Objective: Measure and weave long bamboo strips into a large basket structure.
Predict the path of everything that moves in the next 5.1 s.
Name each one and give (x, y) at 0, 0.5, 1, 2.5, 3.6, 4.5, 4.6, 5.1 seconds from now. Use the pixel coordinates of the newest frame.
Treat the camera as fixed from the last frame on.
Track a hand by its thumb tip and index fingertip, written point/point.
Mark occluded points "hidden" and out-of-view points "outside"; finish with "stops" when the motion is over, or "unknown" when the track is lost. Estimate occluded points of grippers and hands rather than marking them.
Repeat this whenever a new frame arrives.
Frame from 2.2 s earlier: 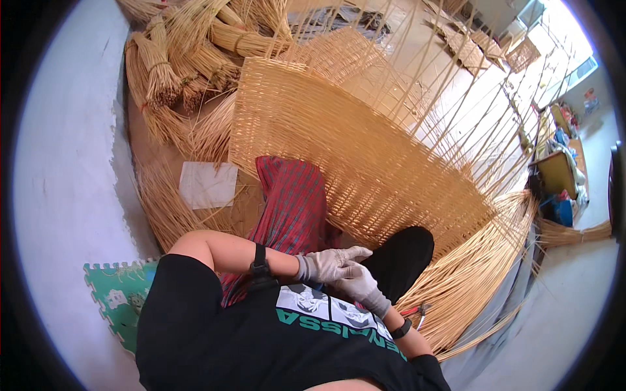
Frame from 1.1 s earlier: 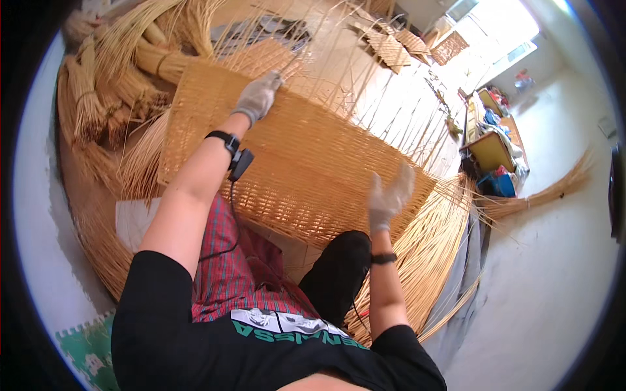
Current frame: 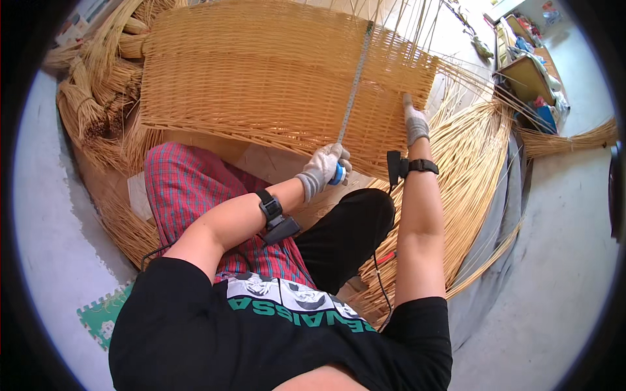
large woven wicker panel: (289, 78) (285, 81) (282, 78) (283, 79) (287, 73) (303, 69) (301, 68) (294, 74)
blue tape measure: (337, 174) (326, 195) (304, 186) (225, 165) (217, 165) (190, 159) (190, 158) (106, 177)
left hand: (340, 143)/(348, 155) (329, 167)/(334, 173) (310, 156)/(317, 166) (220, 134)/(230, 144) (211, 139)/(217, 145) (185, 137)/(191, 136) (185, 138)/(190, 137) (94, 158)/(104, 154)
right hand: (405, 90)/(415, 106) (403, 89)/(411, 103) (406, 97)/(418, 108) (419, 110)/(429, 124) (420, 111)/(422, 122) (429, 106)/(431, 121) (430, 106)/(431, 122) (446, 107)/(446, 114)

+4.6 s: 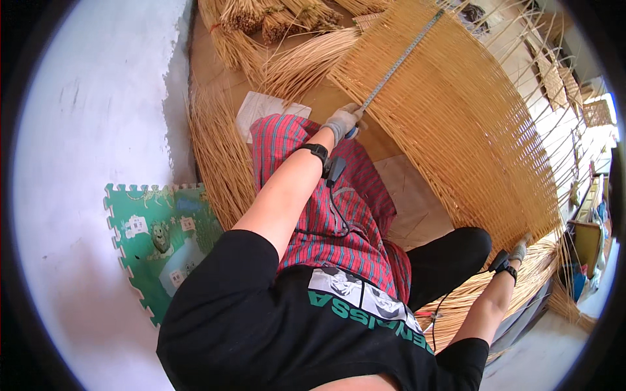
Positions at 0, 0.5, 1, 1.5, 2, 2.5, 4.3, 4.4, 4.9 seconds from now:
large woven wicker panel: (466, 124) (458, 125) (478, 112) (486, 112) (476, 114) (443, 112) (460, 148) (456, 147) (454, 146)
blue tape measure: (351, 131) (278, 87) hidden hidden hidden (262, 174) (458, 109) (443, 103) (443, 133)
left hand: (361, 111)/(363, 113) (284, 57)/(296, 63) (245, 200)/(246, 201) (281, 186)/(280, 184) (297, 188)/(295, 186) (282, 145)/(296, 148) (486, 85)/(487, 82) (469, 80)/(468, 84) (486, 64)/(497, 48)
right hand: (529, 230)/(518, 238) (538, 240)/(532, 242) (543, 242)/(538, 243) (533, 252)/(530, 251) (521, 270)/(521, 268) (447, 190)/(447, 173) (497, 166)/(516, 145) (495, 140)/(517, 120) (473, 132)/(491, 103)

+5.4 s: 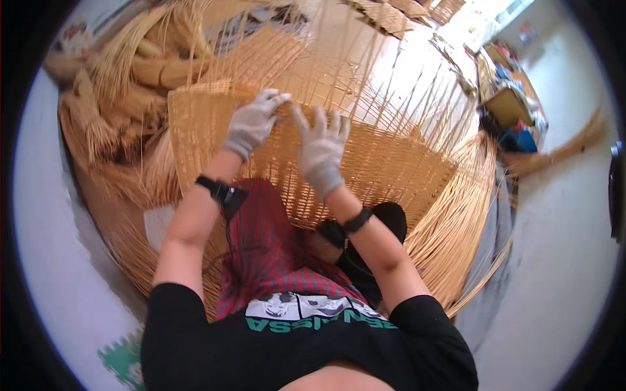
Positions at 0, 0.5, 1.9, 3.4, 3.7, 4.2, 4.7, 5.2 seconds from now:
large woven wicker panel: (298, 156) (310, 156) (306, 116) (314, 128) (315, 129) (300, 142) (300, 142) (300, 128)
blue tape measure: (291, 184) (306, 213) (231, 206) (224, 208) (222, 191) (288, 202) (219, 201) (228, 198)
left hand: (279, 119)/(289, 103) (334, 180)/(332, 153) (227, 178)/(236, 187) (221, 185)/(225, 188) (213, 164)/(222, 169) (280, 167)/(291, 173) (210, 173)/(219, 177) (223, 179)/(231, 182)
right hand: (299, 143)/(298, 110) (314, 195)/(311, 188) (348, 150)/(365, 134) (338, 153)/(356, 141) (324, 154)/(342, 143) (314, 174)/(321, 169) (305, 152)/(309, 147) (233, 58)/(237, 58)

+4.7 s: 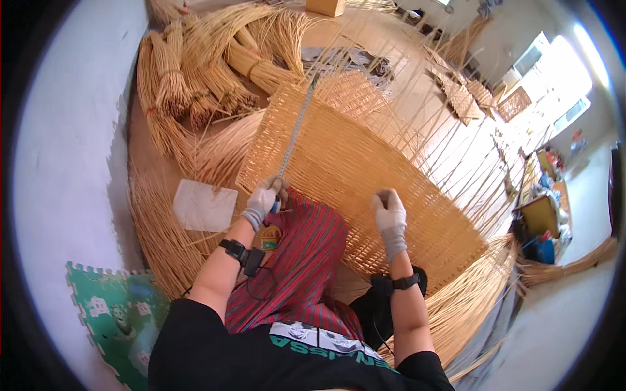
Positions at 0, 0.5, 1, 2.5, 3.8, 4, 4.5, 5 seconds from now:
large woven wicker panel: (357, 186) (361, 175) (374, 171) (378, 177) (371, 176) (375, 178) (383, 172) (384, 172)
blue tape measure: (276, 205) (281, 208) (296, 200) (280, 216) (286, 221) (291, 227) stops
left hand: (280, 177)/(286, 185) (285, 189)/(290, 195) (301, 179)/(305, 184) (284, 197)/(287, 200) (289, 202)/(291, 205) (296, 209)/(299, 213) stops
right hand: (374, 197)/(379, 195) (342, 87)/(343, 88) (355, 83)/(350, 86) (364, 81)/(360, 80) (360, 81)/(361, 84) (363, 89)/(365, 90) (374, 88)/(379, 91) (378, 88)/(381, 94)

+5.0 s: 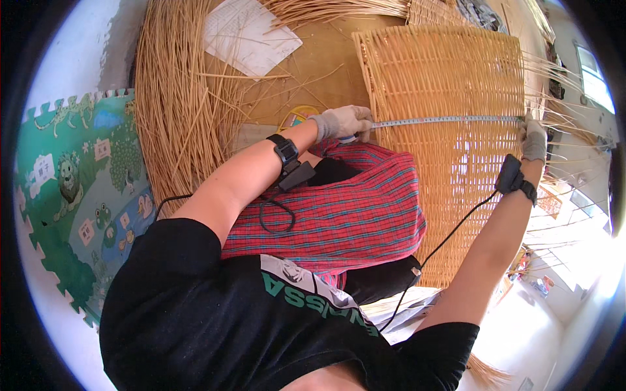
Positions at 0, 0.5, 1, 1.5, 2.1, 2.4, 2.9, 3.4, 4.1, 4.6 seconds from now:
large woven wicker panel: (453, 156) (449, 156) (450, 154) (450, 154) (445, 151) (446, 146) (442, 149) (466, 174) (426, 141) (432, 161)
blue tape measure: (347, 139) (349, 159) (346, 158) (346, 158) (344, 172) (344, 171) (341, 170) (358, 175) (466, 201) (469, 198)
left hand: (371, 127)/(368, 131) (372, 145)/(368, 152) (370, 147)/(367, 152) (370, 147)/(365, 152) (368, 163)/(363, 169) (368, 163)/(364, 168) (365, 164)/(360, 171) (389, 165)/(384, 173) outside (486, 11)/(485, 9)
right hand: (527, 112)/(524, 118) (526, 114)/(525, 118) (527, 129)/(524, 136) (529, 132)/(523, 138) (520, 137)/(518, 141) (521, 145)/(520, 151) (515, 154)/(515, 150) (452, 169)/(444, 163) (493, 165)/(474, 182) (497, 177)/(480, 186)

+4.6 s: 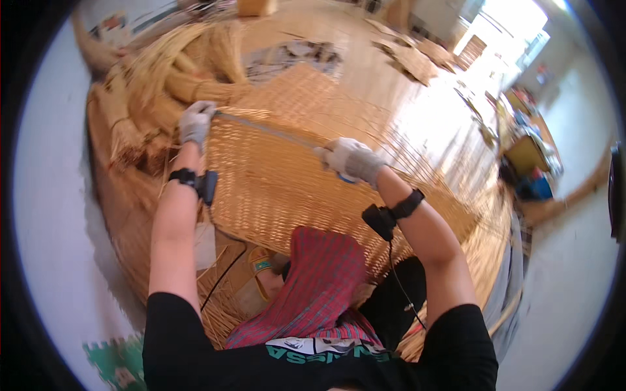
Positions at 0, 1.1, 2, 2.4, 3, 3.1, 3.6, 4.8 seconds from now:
large woven wicker panel: (323, 191) (338, 202) (352, 191) (356, 175) (354, 176) (354, 177) (356, 175) (345, 176)
blue tape measure: (347, 176) (494, 228) (359, 260) (359, 253) (352, 264) (351, 264) (368, 274) (326, 262)
left hand: (214, 107)/(214, 106) (194, 99)/(192, 99) (314, 245)/(325, 209) (323, 214)/(337, 176) unknown
right hand: (318, 152)/(332, 166) (486, 215)/(492, 218) (375, 237)/(366, 241) (366, 236)/(359, 239) (358, 246)/(351, 251) (358, 247)/(352, 253) (376, 255)/(367, 259) (329, 243)/(324, 246)

